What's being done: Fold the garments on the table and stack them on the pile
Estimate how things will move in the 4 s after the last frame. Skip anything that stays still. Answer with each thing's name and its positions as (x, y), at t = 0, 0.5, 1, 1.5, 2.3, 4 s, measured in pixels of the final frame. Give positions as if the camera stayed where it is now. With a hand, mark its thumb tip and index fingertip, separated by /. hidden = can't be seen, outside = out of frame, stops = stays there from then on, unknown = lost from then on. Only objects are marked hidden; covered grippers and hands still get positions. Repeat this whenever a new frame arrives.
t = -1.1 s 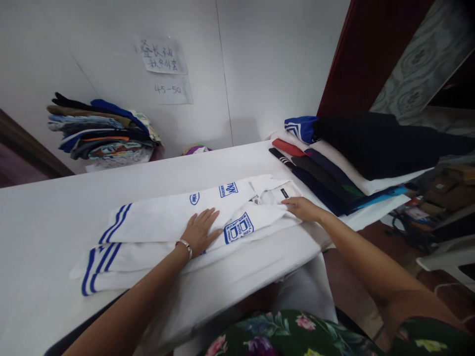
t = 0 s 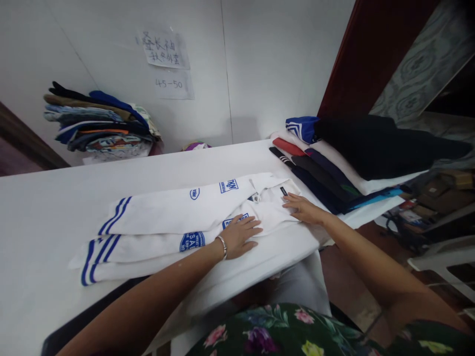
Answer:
white long-sleeve shirt with blue stripes and badges: (208, 218) (208, 218) (207, 216) (207, 216) (216, 214) (225, 210)
right hand: (291, 215)/(282, 207) (283, 212)/(272, 206) (283, 193)/(277, 194) (275, 213)/(267, 205) (264, 232)/(256, 214) (211, 231)/(208, 217)

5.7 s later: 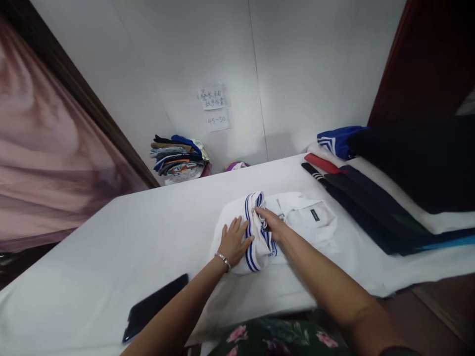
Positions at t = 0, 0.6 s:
white long-sleeve shirt with blue stripes and badges: (271, 227) (282, 223)
left hand: (251, 238)/(248, 222) (305, 224)/(297, 210)
right hand: (254, 210)/(252, 209) (309, 194)/(305, 194)

